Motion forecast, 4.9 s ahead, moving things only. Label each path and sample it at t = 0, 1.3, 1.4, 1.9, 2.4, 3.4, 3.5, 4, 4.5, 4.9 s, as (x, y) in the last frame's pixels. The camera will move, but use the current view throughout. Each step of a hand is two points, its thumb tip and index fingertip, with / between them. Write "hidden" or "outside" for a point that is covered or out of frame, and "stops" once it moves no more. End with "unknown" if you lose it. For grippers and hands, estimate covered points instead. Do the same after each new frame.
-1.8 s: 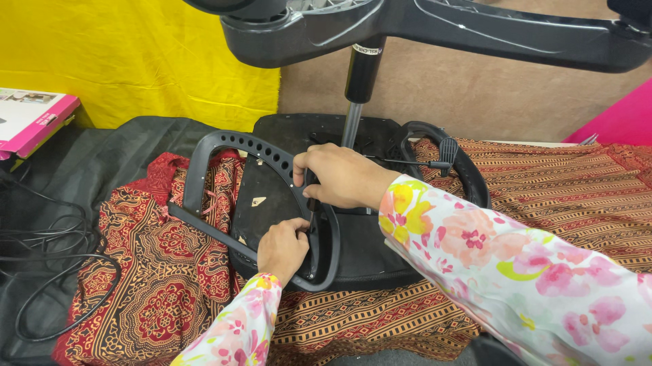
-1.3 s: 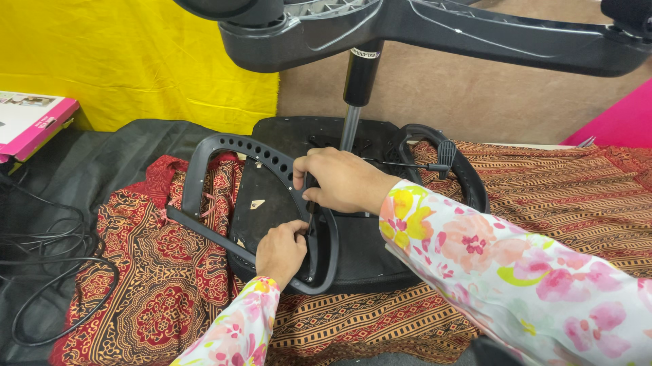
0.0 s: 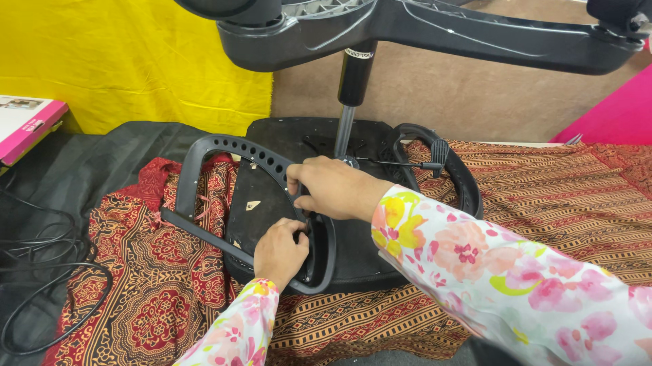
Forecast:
black-handled screwdriver: (306, 210) (308, 205) (308, 204) (311, 200) (312, 204) (314, 212) (313, 207) (317, 202) (316, 206) (319, 210)
right hand: (300, 208)/(298, 192) (302, 192)/(310, 171) (302, 196)/(306, 172) (317, 205)/(304, 191) (311, 204)/(297, 187) (303, 203)/(305, 178) (305, 192)/(314, 185) (313, 207)/(318, 178) (328, 208)/(305, 191) (317, 199)/(322, 187)

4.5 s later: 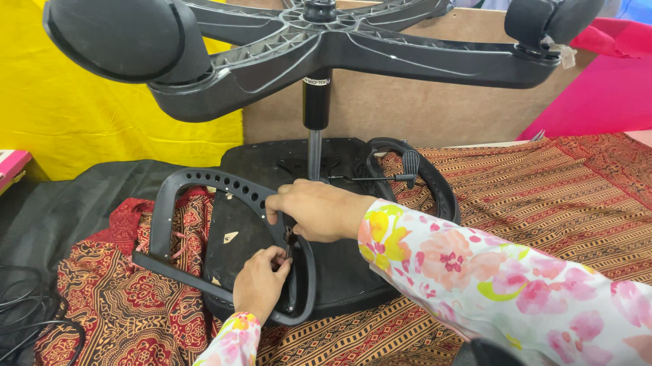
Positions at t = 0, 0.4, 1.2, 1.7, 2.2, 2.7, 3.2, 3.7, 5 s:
left hand: (288, 261)/(284, 258) (289, 260)/(284, 261) (289, 260)/(282, 263) (290, 259)/(281, 263) (293, 252)/(286, 248) (291, 251)/(285, 252) (288, 255)/(284, 255) (286, 257)/(282, 254) (266, 267)/(269, 242)
right hand: (300, 234)/(275, 219) (288, 226)/(293, 213) (289, 232)/(275, 209) (285, 232)/(279, 217) (275, 220)/(281, 202) (271, 218)/(287, 200) (279, 219)/(287, 201) (272, 218)/(281, 200) (283, 234)/(273, 213)

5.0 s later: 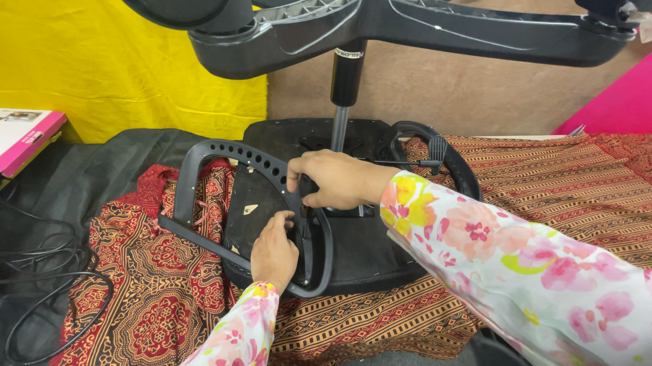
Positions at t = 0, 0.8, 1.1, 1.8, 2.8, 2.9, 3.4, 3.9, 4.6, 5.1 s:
left hand: (285, 241)/(289, 216) (286, 240)/(290, 219) (286, 241)/(291, 221) (287, 240)/(292, 221) (291, 239)/(294, 225) stops
right hand: (307, 208)/(297, 187) (284, 198)/(304, 178) (317, 198)/(296, 183) (292, 195)/(297, 171) (308, 204)/(285, 184) (297, 202)/(304, 171) (301, 206)/(301, 177) (297, 211)/(294, 183) (284, 198)/(298, 174) (284, 202)/(297, 172)

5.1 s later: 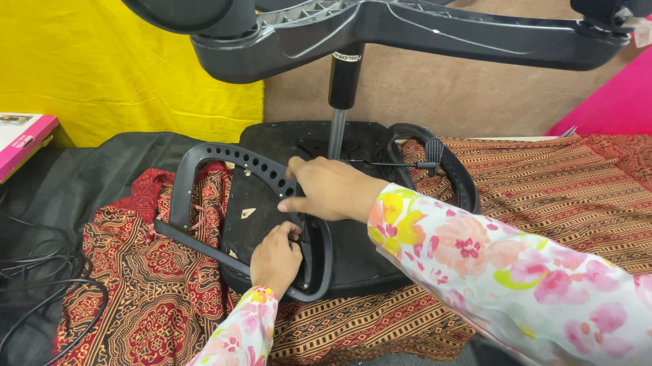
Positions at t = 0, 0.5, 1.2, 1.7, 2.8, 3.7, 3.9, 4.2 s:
left hand: (293, 242)/(296, 234) (294, 242)/(297, 236) (294, 242)/(297, 237) (295, 244)/(298, 237) (306, 246)/(299, 239) (309, 236)/(303, 238) stops
right hand: (285, 207)/(297, 177) (297, 206)/(297, 175) (288, 195)/(309, 181) (291, 203)/(302, 179) (281, 219)/(290, 194) (306, 211)/(288, 192) (292, 208)/(292, 187) (296, 202)/(289, 190)

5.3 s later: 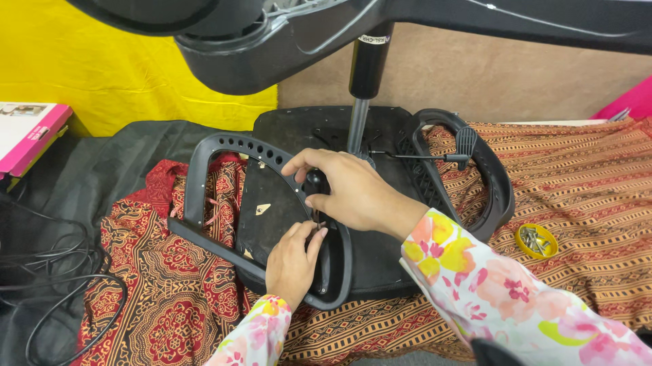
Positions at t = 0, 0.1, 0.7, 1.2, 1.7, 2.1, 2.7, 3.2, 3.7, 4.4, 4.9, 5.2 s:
black-handled screwdriver: (316, 193) (315, 190) (321, 188) (332, 182) (337, 186) (335, 181) (326, 189) (321, 192) (334, 189) (336, 183) (334, 193) (330, 190)
left hand: (323, 231)/(317, 230) (322, 230)/(319, 227) (326, 224)/(317, 207) (329, 220)/(319, 205) (325, 221)/(326, 204) (321, 222)/(318, 203) (323, 226)/(319, 209) (321, 228)/(320, 218) (327, 228)/(318, 222) (329, 224)/(314, 221) (329, 229)/(323, 226) (325, 228)/(322, 225)
right hand: (312, 204)/(290, 172) (307, 200)/(293, 169) (319, 188)/(318, 158) (333, 175)/(333, 152) (331, 185)/(333, 165) (335, 174)/(338, 153) (321, 182)/(325, 166) (315, 187)/(321, 166) (321, 185)/(331, 169) (337, 182)/(335, 146) (330, 188)/(333, 167) (337, 187)/(336, 163)

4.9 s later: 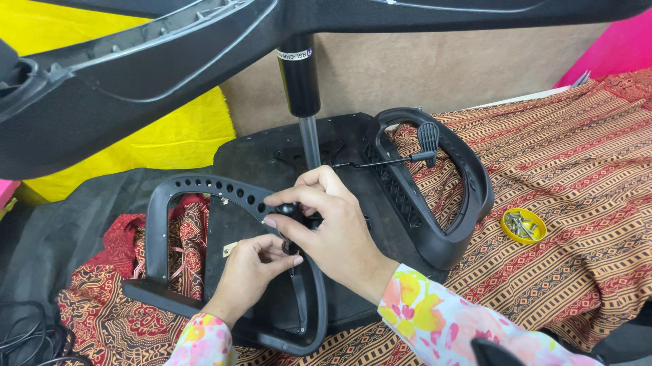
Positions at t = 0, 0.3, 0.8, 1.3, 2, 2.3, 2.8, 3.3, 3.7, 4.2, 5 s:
black-handled screwdriver: (289, 224) (284, 222) (283, 222) (276, 221) (279, 230) (276, 233) (274, 238) (275, 232) (280, 226) (277, 224) (284, 219)
left hand: (297, 260)/(291, 258) (293, 260)/(290, 257) (293, 262)/(282, 260) (287, 262)/(287, 256) (288, 262)/(286, 260) (288, 266)/(285, 257) (285, 266)/(282, 259) (286, 265)/(285, 259) (287, 260)/(286, 256) (290, 262)/(286, 255) (292, 271)/(282, 263)
right hand: (271, 225)/(271, 201) (278, 224)/(272, 198) (278, 223)/(272, 198) (272, 231)/(264, 202) (271, 234)/(261, 210) (261, 244)/(256, 219) (258, 254)/(260, 229) (261, 248)/(262, 220) (278, 232)/(263, 208) (272, 227)/(260, 204) (284, 221)/(269, 201)

